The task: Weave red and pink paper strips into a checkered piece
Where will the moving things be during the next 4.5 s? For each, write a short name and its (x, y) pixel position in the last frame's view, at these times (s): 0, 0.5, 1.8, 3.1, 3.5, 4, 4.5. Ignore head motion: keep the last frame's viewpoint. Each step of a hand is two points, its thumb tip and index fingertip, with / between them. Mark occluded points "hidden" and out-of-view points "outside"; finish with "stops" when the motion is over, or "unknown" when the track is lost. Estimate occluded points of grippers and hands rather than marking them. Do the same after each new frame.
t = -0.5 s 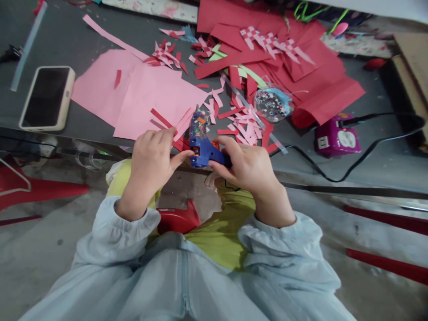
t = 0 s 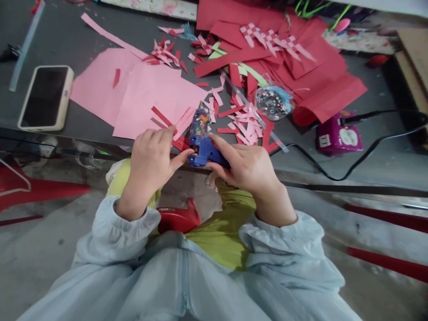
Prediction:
blue hot glue gun: (202, 144) (201, 148) (223, 132) (217, 137) (218, 138) (217, 138) (235, 127)
left hand: (193, 149)/(176, 131) (191, 150)/(176, 131) (191, 153)/(177, 132) (191, 159)/(175, 131) stops
right hand: (207, 164)/(210, 135) (206, 166)/(209, 138) (225, 147)/(219, 153) (223, 146)/(227, 172) (222, 147)/(227, 173) (222, 148)/(226, 173) (239, 140)/(226, 158)

